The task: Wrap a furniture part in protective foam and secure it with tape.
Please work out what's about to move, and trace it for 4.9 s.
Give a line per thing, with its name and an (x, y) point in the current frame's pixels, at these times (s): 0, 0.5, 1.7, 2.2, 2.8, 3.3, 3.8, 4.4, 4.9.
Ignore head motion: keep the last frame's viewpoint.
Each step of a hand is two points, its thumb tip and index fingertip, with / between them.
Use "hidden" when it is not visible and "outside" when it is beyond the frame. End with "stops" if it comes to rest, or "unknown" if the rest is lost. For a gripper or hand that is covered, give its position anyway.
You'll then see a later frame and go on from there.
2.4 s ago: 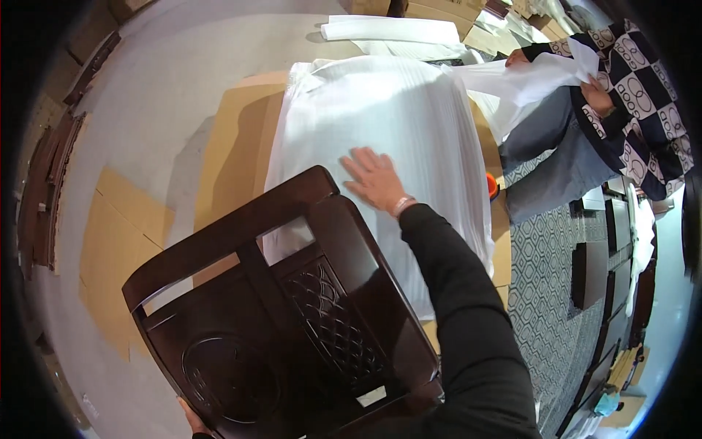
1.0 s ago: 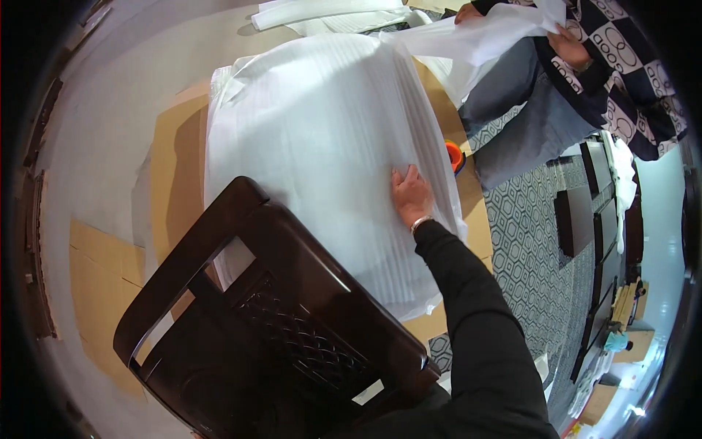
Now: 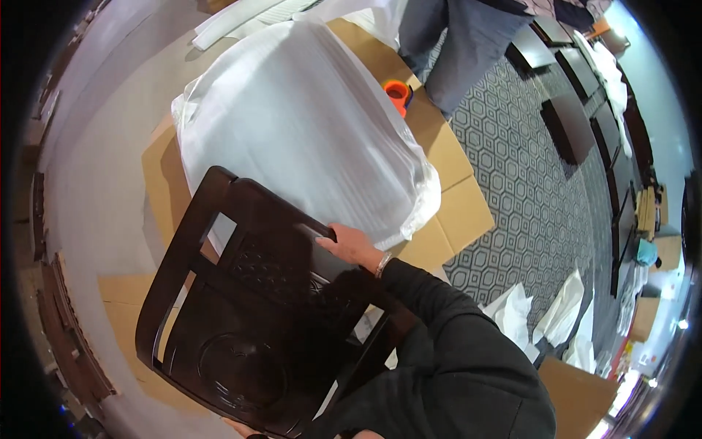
dark carved wooden panel: (254, 313) (258, 322) (266, 317) (268, 311) (274, 218) (280, 178) (272, 169) stops
right hand: (317, 239)/(330, 232) (310, 233)/(331, 228) (336, 223)/(355, 218) (346, 227)/(362, 221) (386, 145)/(403, 157) (380, 111)/(405, 114) (366, 95)/(389, 91) (369, 85)/(394, 92) (372, 87)/(396, 90)

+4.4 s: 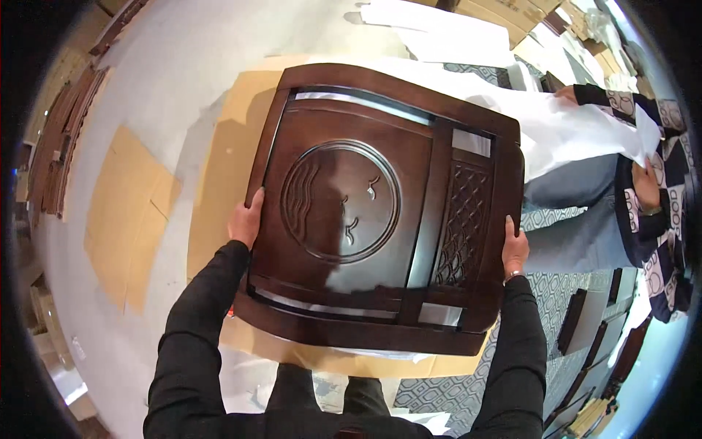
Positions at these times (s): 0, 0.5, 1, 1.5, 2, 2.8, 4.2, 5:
dark carved wooden panel: (384, 211) (389, 209) (395, 210) (396, 210) (379, 214) (324, 351) outside outside
left hand: (260, 191)/(248, 199) (259, 192)/(247, 204) (255, 193)/(240, 201) (254, 192)/(238, 190) (262, 192)/(247, 198) (158, 311)/(154, 273) outside/(439, 435) (421, 435)/(422, 425)
right hand: (508, 217)/(513, 230) (508, 219)/(516, 230) (506, 217)/(512, 233) (507, 218)/(512, 233) (508, 211)/(520, 219) (429, 358)/(421, 357) outside outside

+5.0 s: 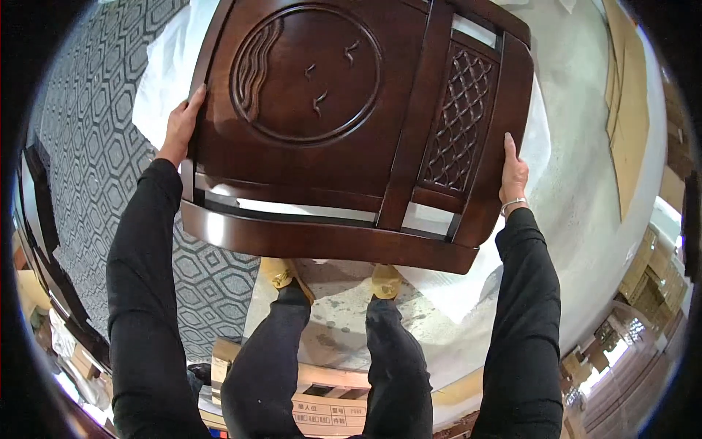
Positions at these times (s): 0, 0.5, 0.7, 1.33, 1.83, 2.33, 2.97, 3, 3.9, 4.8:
dark carved wooden panel: (360, 93) (359, 98) (339, 97) (294, 300) outside stops
left hand: (201, 88)/(204, 102) (226, 103)/(225, 111) (227, 185)/(229, 183) outside outside outside outside outside outside outside
right hand: (506, 135)/(503, 157) (488, 138)/(502, 153) (482, 178)/(487, 169) (387, 316)/(395, 312) outside outside outside outside outside outside

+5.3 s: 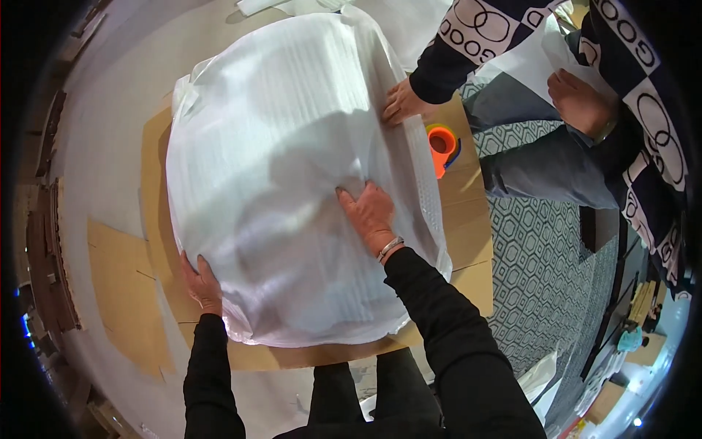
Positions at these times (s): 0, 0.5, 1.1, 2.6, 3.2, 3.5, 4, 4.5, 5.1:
furniture part wrapped in white foam: (298, 181) (304, 182) (294, 194) (303, 212) (304, 191) (306, 190) (305, 192) (306, 219) (304, 203)
left hand: (200, 257)/(183, 250) (201, 261)/(185, 252) (208, 262)/(189, 252) (362, 332)/(357, 318) (359, 328)/(350, 314) (361, 332)/(360, 316) (358, 330)/(355, 314) (364, 335)/(357, 322) (357, 245)/(356, 219)
right hand: (339, 191)/(363, 190) (337, 195)/(364, 184) (345, 192)/(367, 183) (374, 193)/(404, 172) (412, 182)/(423, 176) (413, 180)/(417, 179) (381, 223)/(389, 205) (394, 257)/(400, 241) (365, 253)/(377, 230)

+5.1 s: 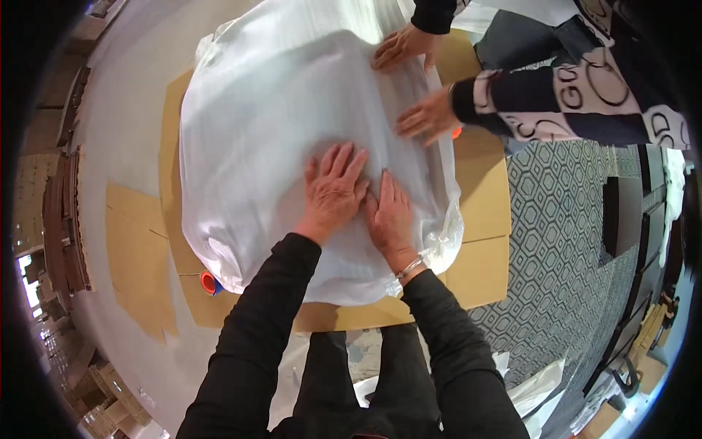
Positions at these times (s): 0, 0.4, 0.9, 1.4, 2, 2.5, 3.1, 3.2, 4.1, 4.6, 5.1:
furniture part wrapped in white foam: (313, 148) (307, 142) (297, 139) (297, 138) (298, 132) (300, 127) (296, 129) (298, 128) (293, 131) (298, 131) (300, 130)
left hand: (362, 186)/(362, 155) (363, 184)/(363, 153) (214, 163)/(190, 157) (325, 160)/(303, 131) (281, 135)/(264, 106) (241, 136)/(223, 114) (246, 135)/(228, 115) (246, 134)/(228, 115) (251, 131)/(228, 111) (351, 156)/(338, 121) (341, 154)/(333, 126)
right hand: (370, 195)/(385, 173) (374, 166)/(384, 151) (363, 181)/(393, 148) (368, 187)/(396, 157) (355, 145)/(372, 127) (355, 150)/(385, 123) (363, 144)/(388, 125) (365, 144)/(391, 128) (365, 141)/(391, 121) (363, 141)/(388, 121) (359, 139)/(384, 120)

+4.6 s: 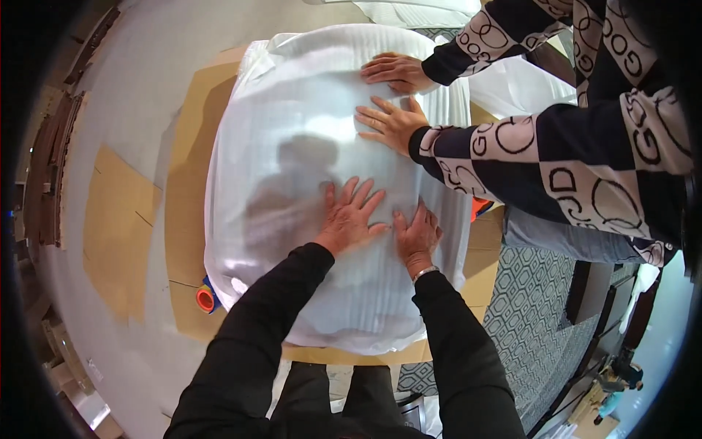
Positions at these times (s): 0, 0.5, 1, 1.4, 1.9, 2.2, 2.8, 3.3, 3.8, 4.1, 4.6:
furniture part wrapped in white foam: (338, 187) (340, 187) (339, 187) (337, 191) (332, 190) (334, 191) (333, 191) (341, 185) (352, 185) (360, 195) (379, 206)
left hand: (383, 227)/(380, 192) (375, 223)/(375, 195) (378, 225)/(378, 195) (382, 224)/(379, 194) (385, 221)/(378, 196) (384, 221)/(379, 196) (384, 221)/(378, 196) (382, 219)/(377, 196) (370, 215)/(369, 193) (367, 195)/(367, 179) (396, 245)/(391, 230)
right hand: (395, 214)/(420, 199) (393, 212)/(418, 198) (394, 214)/(414, 195) (398, 208)/(415, 195) (401, 208)/(423, 194) (399, 211)/(420, 195) (397, 210)/(423, 194) (397, 210)/(418, 201) (387, 206)/(408, 198) (384, 206)/(396, 201) (384, 291)/(395, 272)

